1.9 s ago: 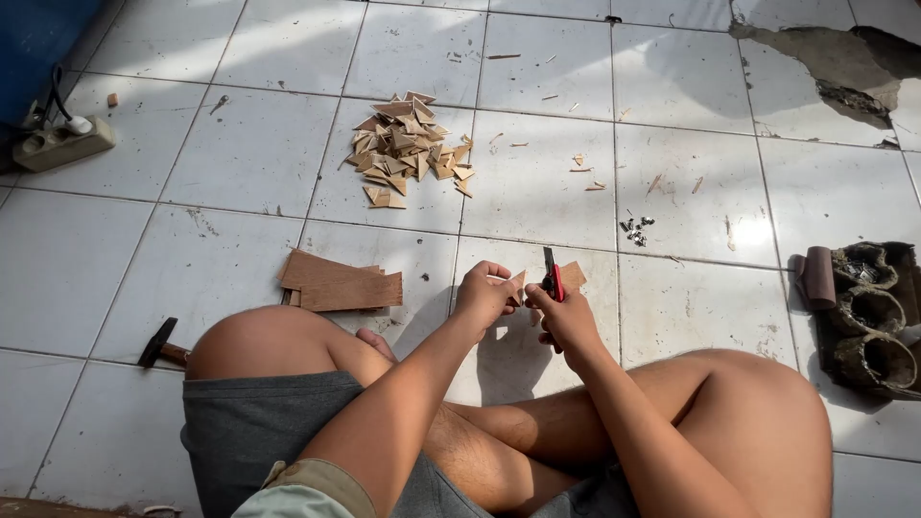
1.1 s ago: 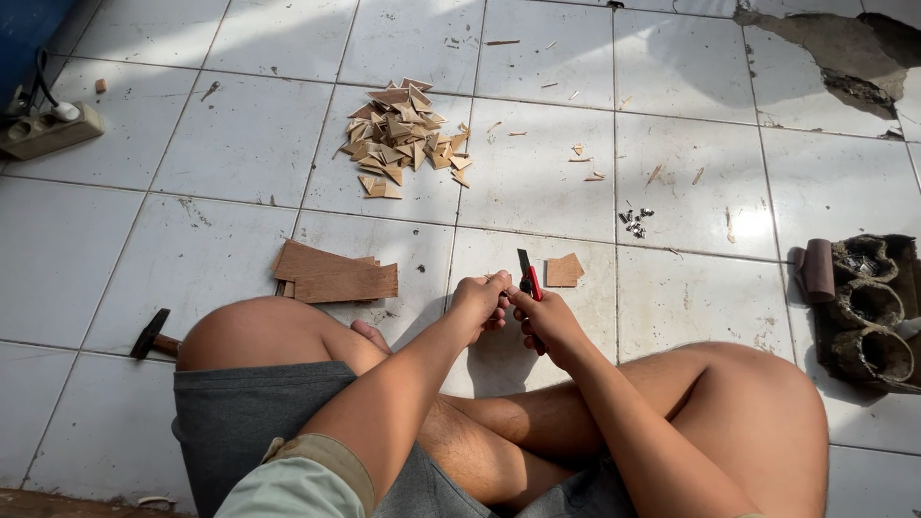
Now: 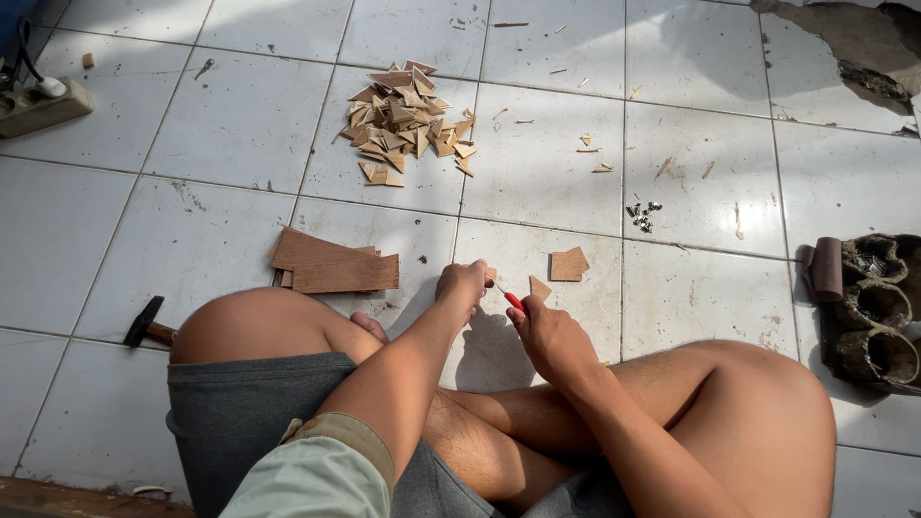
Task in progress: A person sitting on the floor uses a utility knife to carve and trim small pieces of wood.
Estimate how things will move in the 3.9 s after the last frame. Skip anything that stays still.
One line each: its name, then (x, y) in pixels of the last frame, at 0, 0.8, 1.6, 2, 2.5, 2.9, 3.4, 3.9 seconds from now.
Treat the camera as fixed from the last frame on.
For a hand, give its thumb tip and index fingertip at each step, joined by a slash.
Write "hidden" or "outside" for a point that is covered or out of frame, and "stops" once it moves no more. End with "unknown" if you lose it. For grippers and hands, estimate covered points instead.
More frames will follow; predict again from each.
red utility knife: (512, 301) (509, 290) (541, 307) (549, 297) (533, 300) (523, 304) (517, 305) (514, 305)
small wooden triangle: (489, 276) (492, 276) (488, 271) (531, 319) (497, 289) stops
left hand: (479, 270)/(487, 285) (481, 277)/(490, 291) (490, 279)/(491, 289) (526, 309)/(522, 320) (496, 275)/(490, 290) (482, 281)/(473, 288) stops
right hand: (518, 307)/(524, 316) (512, 298)/(519, 309) (537, 312)/(541, 336) (532, 313)/(539, 328) (531, 309)/(534, 301) (528, 310)/(535, 327) (522, 312)/(529, 325) (516, 311)/(525, 328)

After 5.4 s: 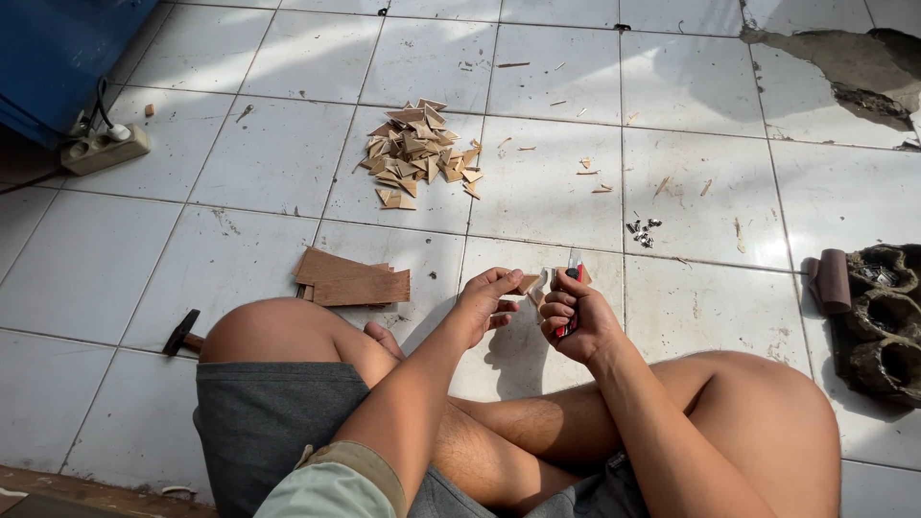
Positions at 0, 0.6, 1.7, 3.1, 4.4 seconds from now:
red utility knife: (571, 292) (561, 296) (629, 302) (559, 269) (532, 299)
small wooden triangle: (527, 283) (481, 262) (396, 197) stops
small wooden triangle: hidden (552, 308) (606, 314) (534, 290) (506, 284)
left hand: (521, 272)/(515, 282) (488, 250)/(489, 256) (486, 363)/(494, 327) (521, 295)/(529, 291) (499, 281)/(505, 294)
right hand: (559, 271)/(567, 283) (549, 316)/(562, 315) (610, 323)/(617, 321) (538, 276)/(539, 285) (538, 303)/(545, 326)

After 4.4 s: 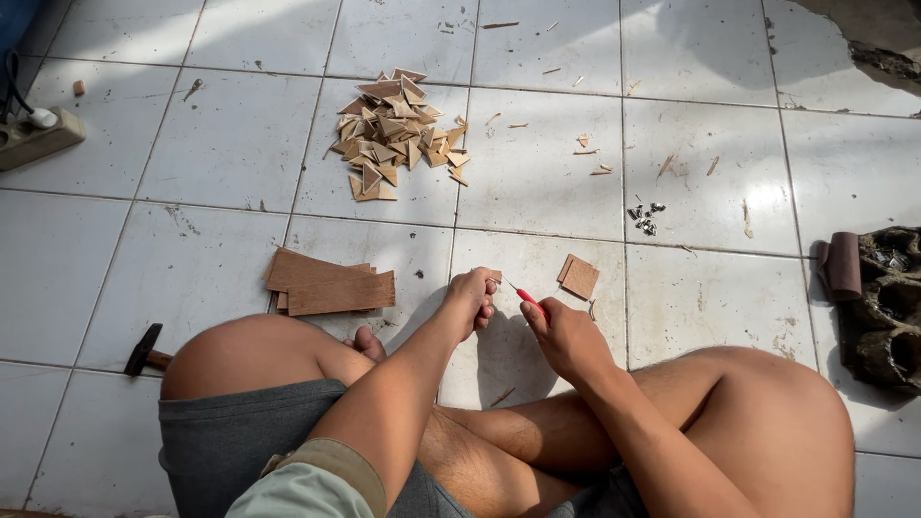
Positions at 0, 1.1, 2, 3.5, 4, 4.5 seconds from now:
red utility knife: (524, 296) (517, 291) (576, 297) (523, 325) stops
small wooden triangle: (495, 278) (497, 279) (538, 297) (496, 296) stops
left hand: (488, 275)/(494, 289) (492, 276)/(487, 286) (538, 314)/(535, 328) (488, 297)/(496, 316) (488, 295)/(495, 311) (491, 294)/(497, 305)
right hand: (530, 302)/(537, 324) (518, 294)/(532, 317) (546, 311)/(562, 323) (521, 333)/(535, 343) stops

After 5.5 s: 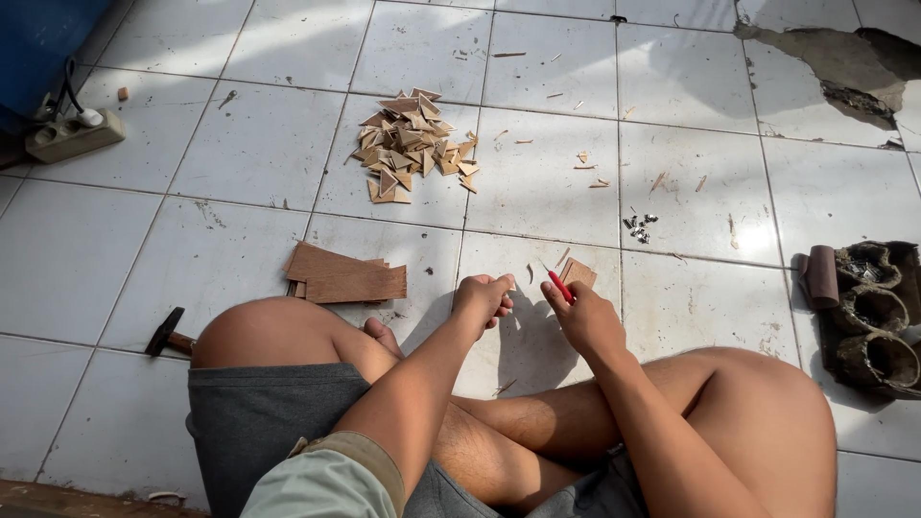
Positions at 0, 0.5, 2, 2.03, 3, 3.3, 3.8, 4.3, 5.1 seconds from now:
red utility knife: (558, 283) (600, 280) (555, 271) (553, 270) (536, 275) (540, 322) (577, 284) (546, 271) (544, 325)
small wooden triangle: (509, 286) (440, 255) hidden hidden hidden hidden hidden hidden hidden
square wood piece: (580, 275) (583, 286) (534, 277) (534, 275) (533, 269) (516, 271) (532, 277) (532, 269) (525, 274)
left hand: (507, 284)/(507, 296) (457, 253)/(450, 251) (520, 285)/(518, 280) (520, 284)/(518, 281) (517, 278)/(509, 279) (508, 278)/(500, 280) (516, 270)/(517, 260) (526, 276)/(522, 280) (518, 280)/(510, 279)
right hand: (548, 283)/(563, 303) (587, 310)/(607, 285) (550, 278)/(549, 299) (549, 279)/(549, 300) (535, 283)/(547, 303) (541, 329)/(553, 346) (570, 290)/(563, 309) (545, 276)/(551, 289) (544, 334)/(557, 352)

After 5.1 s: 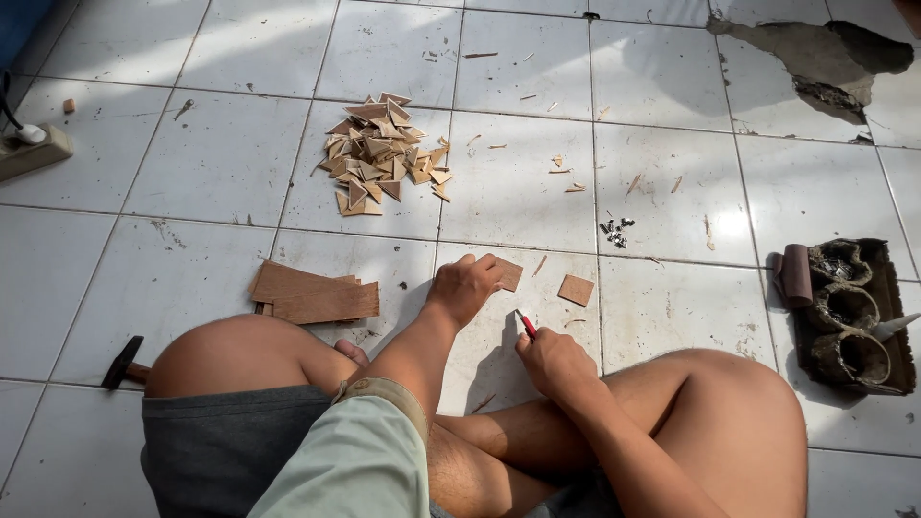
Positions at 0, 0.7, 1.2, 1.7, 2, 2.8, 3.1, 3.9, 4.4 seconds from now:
red utility knife: (527, 325) (542, 283) (561, 270) (545, 273) (522, 295) (522, 305) (524, 304) (557, 285) (520, 305)
square wood piece: (505, 273) (520, 304) (504, 275) (510, 285) (500, 279) (504, 287) (504, 288) (520, 294) (497, 287)
left hand: (498, 280)/(490, 280) (502, 308)/(501, 312) (496, 277)/(495, 269) (497, 289)/(502, 289) (493, 285)/(493, 287) (496, 289)/(494, 290) (496, 291)/(495, 292) (506, 313)/(513, 296) (493, 293)/(490, 296)
right hand: (526, 336)/(541, 352) (529, 303)/(537, 309) (537, 283)/(544, 284) (525, 279)/(525, 291) (520, 308)/(532, 320) (518, 311)/(536, 330) (521, 313)/(540, 332) (525, 294)/(534, 313) (519, 307)/(530, 336)

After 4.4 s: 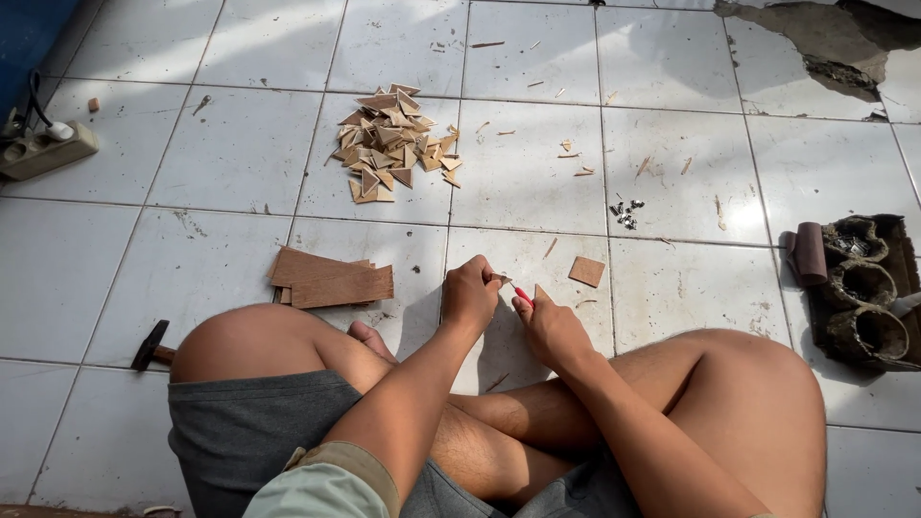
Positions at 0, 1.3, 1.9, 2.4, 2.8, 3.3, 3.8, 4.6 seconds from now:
red utility knife: (521, 295) (538, 277) (515, 299) (517, 301) (516, 302) (511, 298) stops
left hand: (494, 284)/(492, 286) (511, 276)/(519, 295) (480, 274)/(484, 283) (480, 274)/(482, 285) stops
right hand: (520, 296)/(531, 325) (519, 285)/(523, 305) (516, 303)/(527, 320) stops

